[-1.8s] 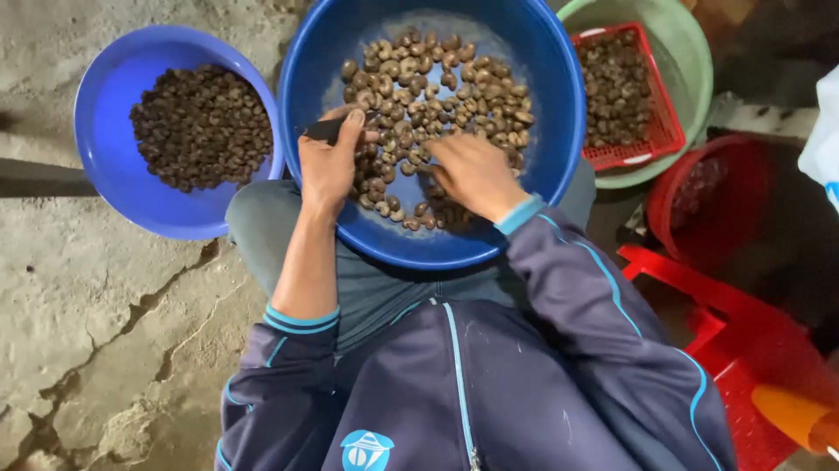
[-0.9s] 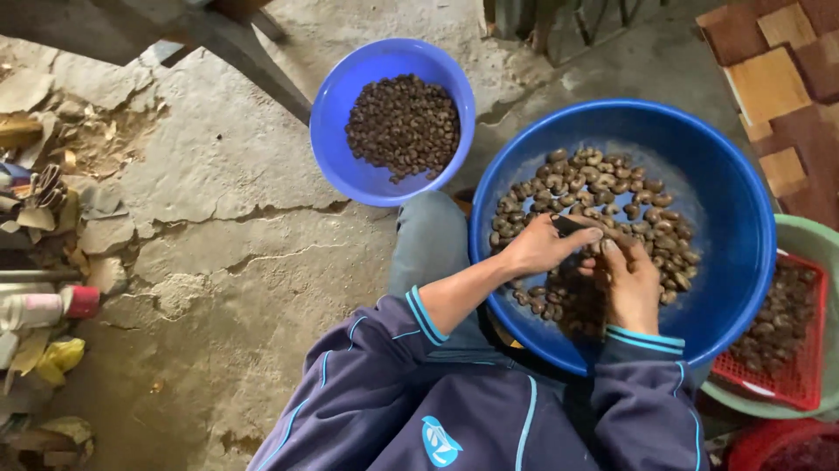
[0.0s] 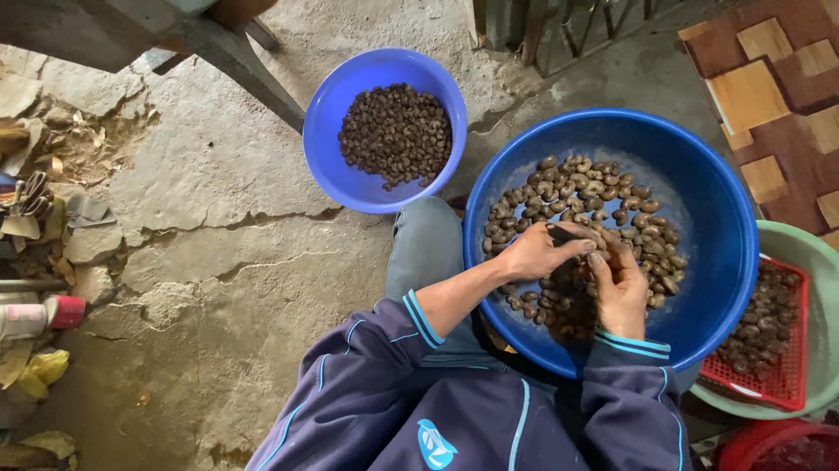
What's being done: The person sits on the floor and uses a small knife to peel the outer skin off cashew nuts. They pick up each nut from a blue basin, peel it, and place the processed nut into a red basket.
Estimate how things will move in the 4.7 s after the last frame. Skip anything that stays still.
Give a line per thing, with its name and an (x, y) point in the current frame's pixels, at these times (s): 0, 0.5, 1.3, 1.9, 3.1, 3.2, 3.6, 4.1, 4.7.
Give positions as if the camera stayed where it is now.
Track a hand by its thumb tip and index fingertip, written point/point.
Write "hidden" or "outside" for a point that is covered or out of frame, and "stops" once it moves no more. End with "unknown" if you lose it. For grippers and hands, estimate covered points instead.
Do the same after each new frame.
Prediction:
small dark knife: (566, 235) (567, 230) (550, 217) (558, 215) (577, 233) (577, 232) (576, 230) (579, 239) (580, 236)
cashew nut: (602, 251) (592, 248) (657, 281) hidden hidden hidden hidden hidden hidden
cashew nut: hidden hidden hidden hidden (624, 250) (625, 250) (622, 252) (616, 251) (675, 270)
left hand: (586, 240)/(597, 235) (583, 238)/(591, 234) (579, 221)/(584, 220) (585, 222)/(589, 217) (608, 245)/(619, 238) (608, 244)/(621, 238) (602, 242)/(614, 236) (604, 242)/(619, 237) (610, 245)/(618, 239)
right hand: (597, 255)/(602, 233) (591, 256)/(596, 233) (643, 287)/(661, 263) (736, 305)/(745, 286) (622, 261)/(634, 235) (625, 263)/(634, 236) (622, 263)/(627, 234) (610, 261)/(631, 240) (674, 269)/(680, 253)

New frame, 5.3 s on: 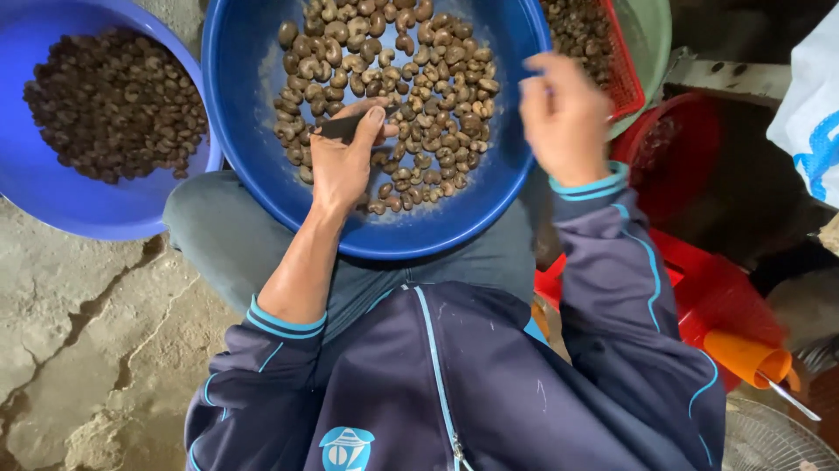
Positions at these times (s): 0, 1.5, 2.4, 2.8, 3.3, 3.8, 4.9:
small dark knife: (346, 126) (377, 142) (380, 152) (383, 154) (373, 155) (326, 121) (358, 134)
left hand: (376, 115)/(383, 102) (400, 139)/(414, 131) (401, 149)/(415, 135) (404, 152)/(417, 135) (419, 146)/(425, 132) (351, 110)/(357, 96) (389, 124)/(395, 113)
right hand: (535, 83)/(532, 62) (427, 152)/(424, 126) (428, 161)/(430, 136) (426, 163)/(430, 141) (440, 151)/(432, 134) (607, 99)/(634, 65) (438, 111)/(430, 102)

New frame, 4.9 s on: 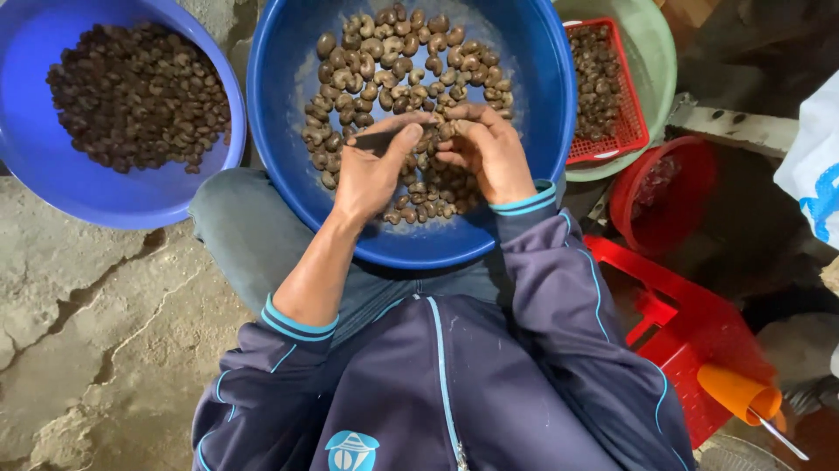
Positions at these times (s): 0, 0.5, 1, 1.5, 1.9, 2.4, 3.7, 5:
small dark knife: (387, 137) (392, 152) (394, 157) (398, 158) (402, 158) (411, 155) (373, 132) (389, 151)
cashew nut: (444, 130) (440, 141) (443, 141) (448, 155) (447, 157) (456, 149) hidden hidden
left hand: (418, 129)/(423, 120) (427, 142)/(439, 124) (439, 153)/(442, 139) (421, 158)/(436, 141) (419, 157)/(435, 140) (446, 158)/(449, 144) (403, 124)/(412, 111) (426, 147)/(437, 137)
right hand: (462, 123)/(453, 113) (449, 143)/(449, 116) (450, 151)/(448, 119) (457, 161)/(452, 136) (454, 166)/(447, 146) (456, 158)/(451, 136) (457, 161)/(458, 145) (435, 157)/(448, 125)

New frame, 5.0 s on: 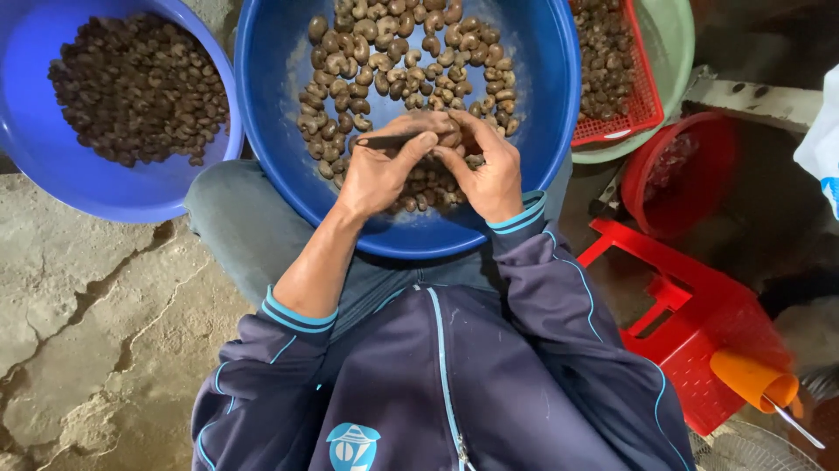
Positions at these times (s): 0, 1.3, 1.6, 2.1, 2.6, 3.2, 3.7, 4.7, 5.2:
small dark knife: (393, 140) (350, 115) (300, 103) (306, 119) (347, 111) (375, 114) (402, 136) (395, 135) (392, 135)
cashew nut: (448, 136) (589, 94) hidden hidden hidden hidden hidden hidden hidden
left hand: (433, 136)/(444, 125) (378, 104)/(388, 90) (324, 80)/(330, 62) (321, 95)/(335, 79) (363, 97)/(374, 83) (388, 110)/(396, 102) (428, 142)/(439, 127) (414, 135)/(429, 124) (414, 132)/(430, 117)
right hand: (442, 146)/(456, 112) (594, 104)/(588, 73) (657, 89)/(678, 66) (376, 88)/(358, 45) (422, 136)/(424, 116) (437, 140)/(444, 124) (452, 137)/(453, 111) (436, 134)/(446, 107) (443, 131)/(462, 107)

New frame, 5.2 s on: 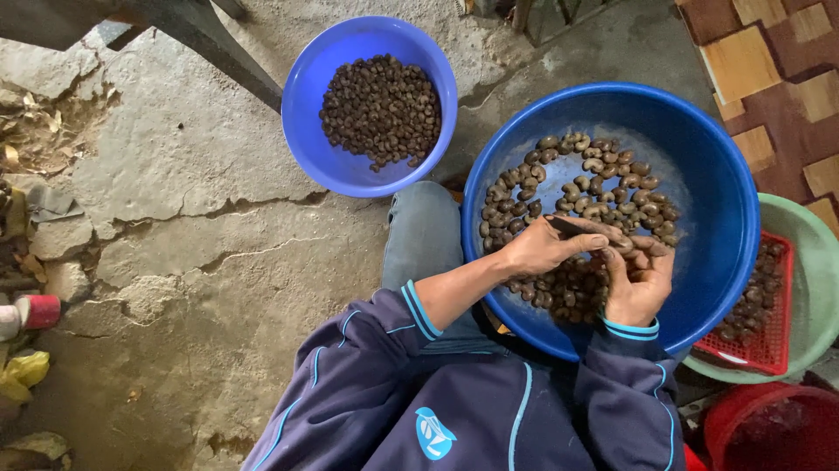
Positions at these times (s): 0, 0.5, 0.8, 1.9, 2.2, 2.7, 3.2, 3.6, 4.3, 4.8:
small dark knife: (574, 229) (577, 229) (578, 221) (575, 206) (569, 198) (565, 202) (578, 210) (582, 222) (571, 203) (575, 206)
cashew nut: (619, 246) (616, 249) (617, 237) (771, 275) hidden hidden hidden hidden hidden hidden
cashew nut: hidden hidden hidden hidden hidden hidden (623, 223) (612, 238) hidden hidden
left hand: (598, 236)/(613, 233) (600, 238)/(615, 232) (604, 233)/(609, 224) (604, 213)/(605, 209) (598, 202)/(601, 195) (592, 204)/(598, 194) (605, 213)/(615, 210) (609, 232)/(622, 226) (602, 201)/(607, 199) (602, 205)/(610, 203)
right hand: (611, 248)/(639, 239) (602, 247)/(628, 241) (604, 238)/(626, 233) (757, 284)/(785, 262) (833, 313)/outside (601, 218)/(602, 209) (639, 228)/(633, 221) (618, 244)/(618, 230) (568, 261)/(573, 242) (565, 252)/(576, 231)

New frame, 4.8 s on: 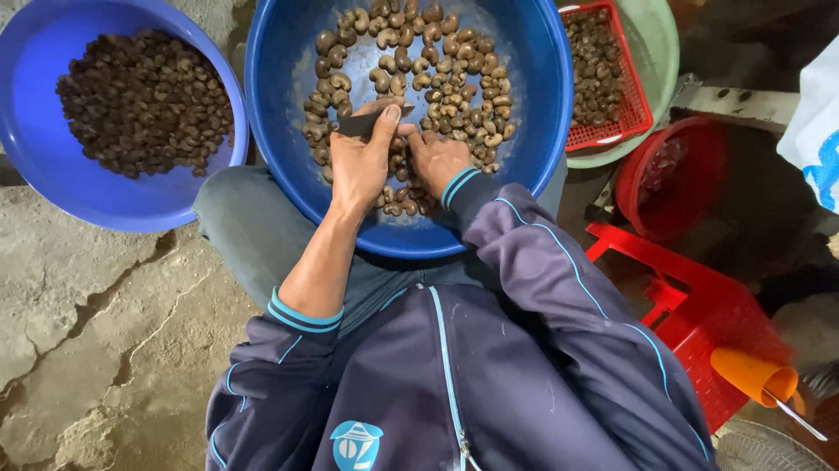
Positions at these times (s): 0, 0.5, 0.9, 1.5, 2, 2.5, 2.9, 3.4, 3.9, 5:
small dark knife: (368, 123) (380, 135) (378, 141) (378, 139) (384, 148) (392, 151) (363, 126) (352, 120) (355, 119) (390, 141)
cashew nut: hidden (438, 126) (436, 131) (433, 137) (440, 136) (450, 134) (590, 81) hidden hidden hidden
left hand: (391, 107)/(403, 98) (414, 122)/(423, 110) (415, 130)/(428, 117) (412, 130)/(425, 119) (425, 144)/(433, 128) (432, 148)/(441, 133) (387, 113)/(398, 104) (375, 104)/(384, 93) (382, 107)/(388, 89) (414, 138)/(426, 128)
right hand: (418, 158)/(416, 132) (444, 131)/(440, 110) (440, 137)/(441, 108) (430, 148)/(438, 121) (442, 142)/(432, 119) (457, 141)/(442, 112) (590, 92)/(593, 63) (450, 124)/(447, 100) (411, 135)/(406, 109) (442, 131)/(454, 110)

